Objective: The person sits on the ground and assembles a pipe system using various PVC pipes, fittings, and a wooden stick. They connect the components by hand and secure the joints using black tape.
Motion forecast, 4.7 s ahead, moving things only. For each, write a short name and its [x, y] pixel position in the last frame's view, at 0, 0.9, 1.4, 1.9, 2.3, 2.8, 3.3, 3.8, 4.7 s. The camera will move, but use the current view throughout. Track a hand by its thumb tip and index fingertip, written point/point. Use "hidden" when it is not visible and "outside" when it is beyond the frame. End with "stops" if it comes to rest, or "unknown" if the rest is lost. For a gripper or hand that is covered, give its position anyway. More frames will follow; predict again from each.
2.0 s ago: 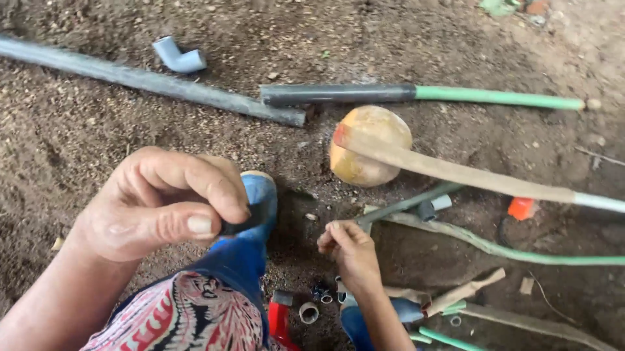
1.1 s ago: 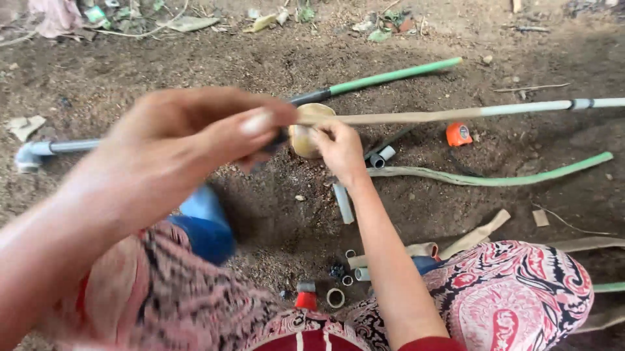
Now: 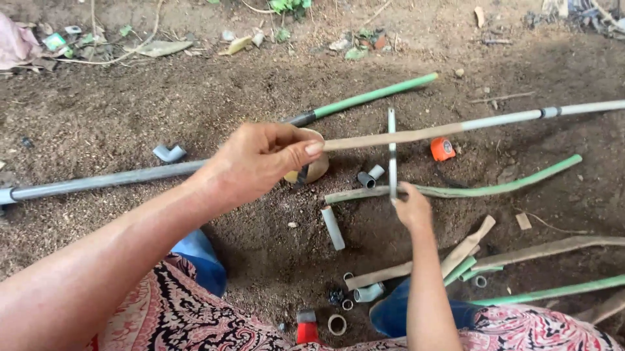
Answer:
black rubber tape strip: [303, 173] [318, 154] [329, 156] [340, 152] [307, 170] [306, 172] [315, 170] [325, 168] [319, 163]
hacksaw blade: [393, 154] [364, 166] stops
left hand: [313, 150]/[316, 153] [318, 142]/[320, 145] [321, 174]/[326, 147] [323, 166]/[322, 161] [305, 179]/[306, 176] [295, 175]/[295, 178] [307, 165]/[309, 164] [308, 174]/[307, 167] [307, 158]/[299, 164]
right hand: [394, 200]/[398, 183] [318, 159]/[318, 151] [329, 151]/[331, 147] [355, 138]/[354, 131] [307, 172]/[296, 150] [309, 177]/[302, 173] [311, 161]/[307, 166] [334, 160]/[330, 158] [319, 164]/[310, 160]

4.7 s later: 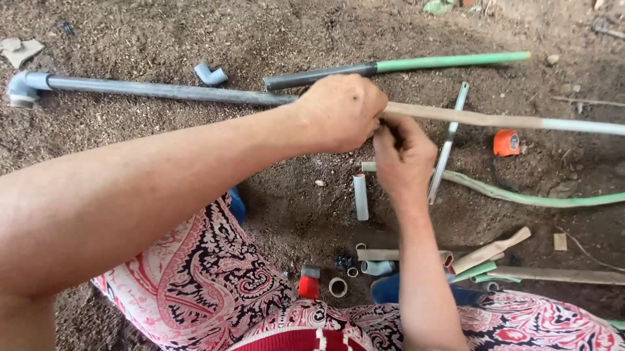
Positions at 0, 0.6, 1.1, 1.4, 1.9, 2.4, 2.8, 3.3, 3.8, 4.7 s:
black rubber tape strip: [385, 124] [401, 185] [397, 130] [387, 129] [393, 121] [389, 129] [384, 124] [387, 119] [394, 126] [411, 118]
left hand: [373, 115]/[360, 120] [368, 186]/[364, 192] [386, 133]/[381, 130] [384, 142]/[380, 135] [386, 122]/[382, 120] [381, 133]/[377, 130] [380, 107]/[377, 118] [383, 110]/[379, 110] [392, 110]/[389, 107] [403, 129]/[392, 129]
right hand: [385, 125]/[376, 118] [411, 125]/[409, 128] [397, 135]/[402, 130] [393, 129]/[391, 118] [383, 121]/[396, 126] [376, 129]/[387, 134] [379, 129]/[389, 124] [404, 118]/[405, 114] [412, 121]/[407, 112] [420, 119]/[420, 118]

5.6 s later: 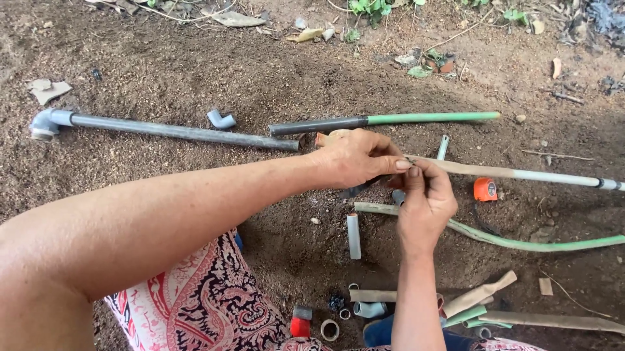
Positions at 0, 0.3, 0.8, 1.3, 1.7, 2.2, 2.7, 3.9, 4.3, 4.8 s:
black rubber tape strip: [402, 166] [405, 164] [407, 162] [415, 161] [409, 170] hidden hidden hidden hidden hidden
short tan hose piece with red interior: [391, 296] [391, 296] [391, 296] [391, 296] [391, 296] [391, 296] [391, 296] [413, 291] [406, 290] [419, 290]
left hand: [409, 166]/[400, 167] [408, 168]/[399, 166] [406, 168]/[394, 169] [409, 163]/[395, 166] [400, 170]/[391, 164] [392, 173]/[386, 172] [399, 171]/[391, 175] [391, 180]/[391, 178] [390, 178]/[382, 181] [377, 175]/[377, 175]
right hand: [410, 165]/[409, 162] [403, 165]/[408, 165] [409, 166]/[402, 165] [406, 168]/[404, 170] [403, 182]/[406, 170] [404, 170]/[402, 166] [405, 169]/[403, 167] [380, 296]/[379, 294] [384, 298]/[384, 295] [396, 292]/[395, 289]

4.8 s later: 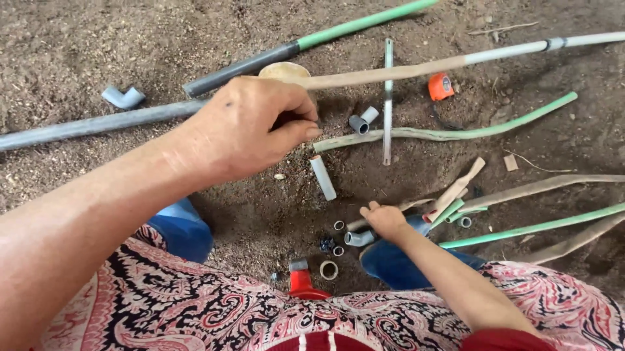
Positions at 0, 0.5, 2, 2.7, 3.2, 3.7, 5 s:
short tan hose piece with red interior: [393, 212] [467, 130] [433, 113] stops
small black crumpled bundle: [327, 244] [327, 244] hidden [342, 140] [334, 106] stops
light blue-grey PVC elbow: [359, 238] [359, 238] hidden [350, 148] hidden hidden [370, 218]
left hand: [304, 132]/[305, 131] [303, 134]/[305, 132] [313, 133]/[314, 131] [319, 136]/[321, 135] [308, 137]/[310, 136] [309, 148]/[312, 146] [325, 153]/[323, 150]
right hand: [374, 216]/[372, 213] [450, 137]/[447, 127] [335, 254]/[332, 250] [337, 153]/[346, 145] [343, 238]/[344, 234] [328, 264]/[329, 262] [347, 230]/[347, 226]

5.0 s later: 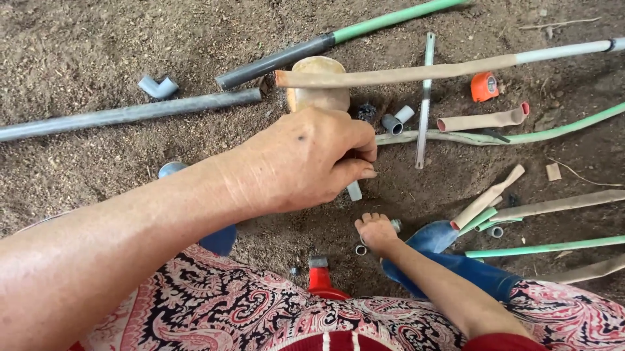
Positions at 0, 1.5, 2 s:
light blue-grey PVC elbow: [393, 226] [416, 136] [402, 128]
left hand: [359, 170]/[356, 165] [364, 169]/[364, 165] [368, 173]/[370, 169]
right hand: [365, 231]/[366, 227] [402, 106]/[405, 110] [377, 218]/[381, 218]

